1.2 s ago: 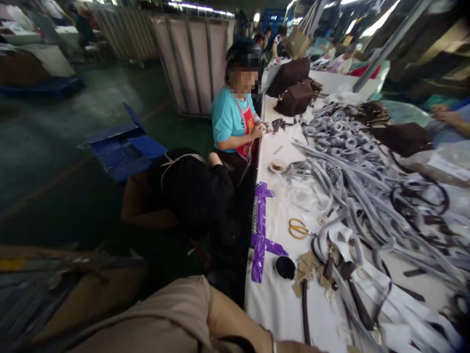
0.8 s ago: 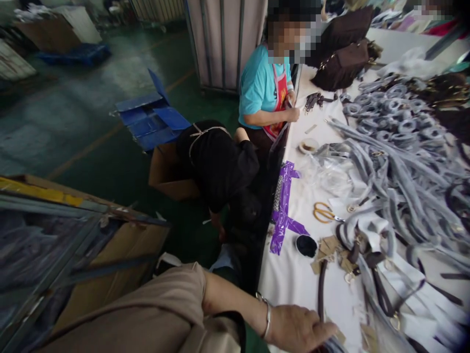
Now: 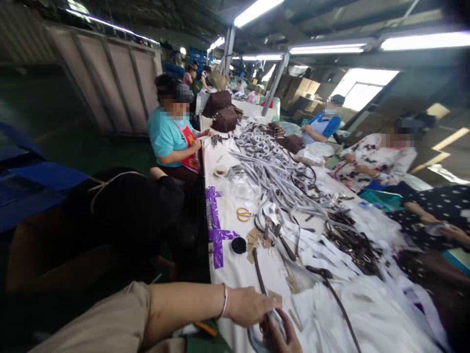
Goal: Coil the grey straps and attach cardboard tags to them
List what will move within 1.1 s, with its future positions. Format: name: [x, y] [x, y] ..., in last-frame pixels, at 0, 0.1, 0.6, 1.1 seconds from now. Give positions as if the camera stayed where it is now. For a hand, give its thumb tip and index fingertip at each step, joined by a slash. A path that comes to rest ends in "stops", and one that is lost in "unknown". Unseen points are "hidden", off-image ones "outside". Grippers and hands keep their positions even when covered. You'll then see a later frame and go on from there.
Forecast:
grey strap: [264, 330] [275, 310] [278, 287] [268, 278]
left hand: [267, 320]/[281, 306] [279, 305]/[292, 290] [282, 289]/[283, 281] [274, 276]/[278, 274]
right hand: [274, 311]/[275, 304] [286, 301]/[282, 292] [297, 287]/[294, 284] [275, 275]/[277, 272]

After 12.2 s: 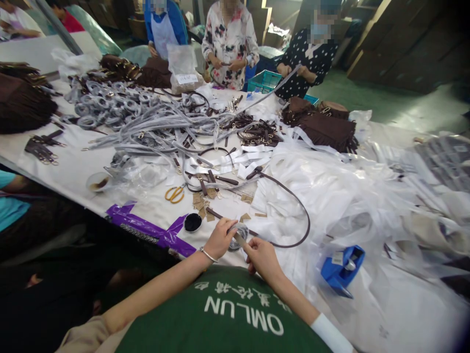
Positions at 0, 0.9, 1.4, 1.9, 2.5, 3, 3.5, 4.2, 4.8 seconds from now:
grey strap: [237, 236] [246, 225] [248, 230] [242, 238] [220, 226] [223, 221] [227, 215] [250, 242] [294, 268]
cardboard tag strip: [242, 241] [247, 222] [243, 221] [238, 234] [217, 224] [225, 214] [228, 213] [252, 238] [296, 257]
left hand: [236, 229]/[240, 222] [242, 226]/[242, 215] [243, 225]/[244, 228] [237, 234]/[242, 235] [217, 221]/[222, 225] [223, 213]/[223, 220] [220, 216]/[224, 217] [248, 245]/[247, 242] [297, 267]/[290, 265]
right hand: [242, 244]/[247, 253] [248, 228]/[245, 234] [247, 232]/[244, 238] [241, 241]/[237, 249] [216, 232]/[217, 233] [230, 218]/[229, 226] [224, 219]/[223, 225] [247, 245]/[245, 251] [370, 288]/[358, 285]

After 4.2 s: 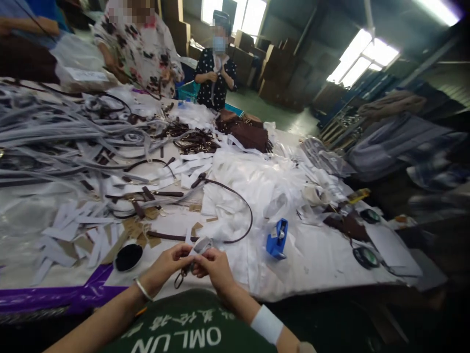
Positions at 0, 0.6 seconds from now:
grey strap: [200, 251] [242, 257]
cardboard tag strip: [201, 246] [242, 246]
left hand: [197, 255]/[198, 253] [244, 255]/[239, 256]
right hand: [196, 255]/[196, 262] [293, 246]/[288, 248]

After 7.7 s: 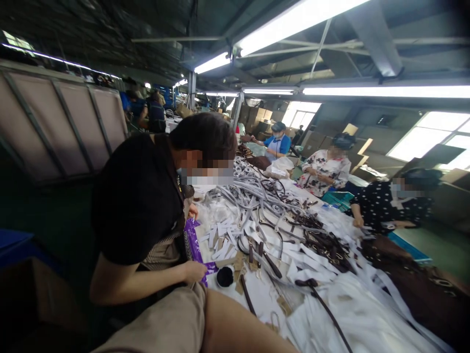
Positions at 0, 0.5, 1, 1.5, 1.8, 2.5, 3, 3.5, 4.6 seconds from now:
grey strap: hidden hidden outside outside outside outside outside [291, 345] [294, 328]

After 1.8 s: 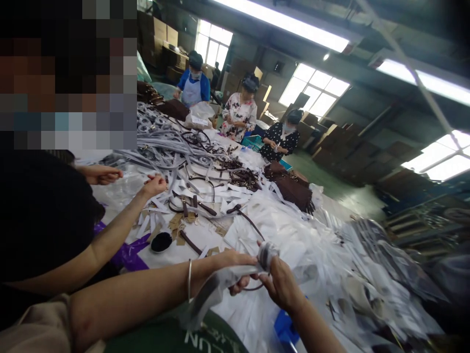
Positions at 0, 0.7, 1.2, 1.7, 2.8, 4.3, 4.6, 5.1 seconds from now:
grey strap: [263, 260] [252, 274] [242, 260] [219, 261] [220, 250] [168, 260] [178, 255] [219, 263]
cardboard tag strip: [199, 260] [199, 260] hidden hidden hidden [202, 268] [205, 262] [224, 258]
left hand: [255, 258]/[255, 282] [249, 252]/[256, 255] [242, 243]/[245, 240] [219, 254]/[219, 244] [216, 246]/[221, 238] [167, 248]/[172, 243] [177, 245]/[182, 237] [219, 255]/[224, 243]
right hand: [259, 273]/[258, 254] [262, 258]/[248, 267] [253, 244]/[251, 240] unknown

